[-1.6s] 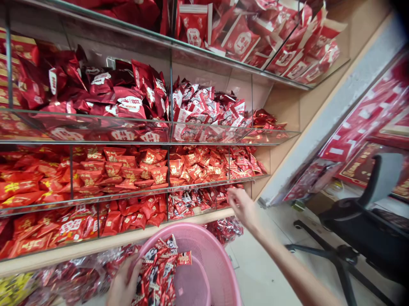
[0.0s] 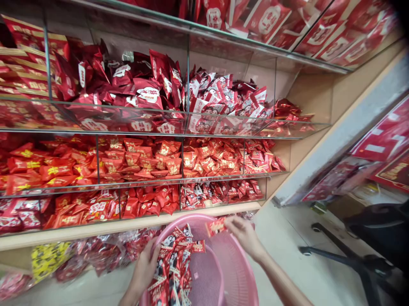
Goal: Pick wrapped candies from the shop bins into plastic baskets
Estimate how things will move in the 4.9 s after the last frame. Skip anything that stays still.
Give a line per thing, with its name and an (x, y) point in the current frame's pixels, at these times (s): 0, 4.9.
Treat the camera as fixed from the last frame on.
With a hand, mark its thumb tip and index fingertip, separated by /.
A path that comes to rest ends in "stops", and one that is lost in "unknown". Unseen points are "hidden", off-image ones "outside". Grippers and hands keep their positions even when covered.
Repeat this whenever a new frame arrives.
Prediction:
pink plastic basket with candies: (197, 270) (244, 237)
left hand: (160, 245)/(159, 238) (210, 228)/(206, 232)
right hand: (228, 221)/(228, 227) (300, 171)/(298, 167)

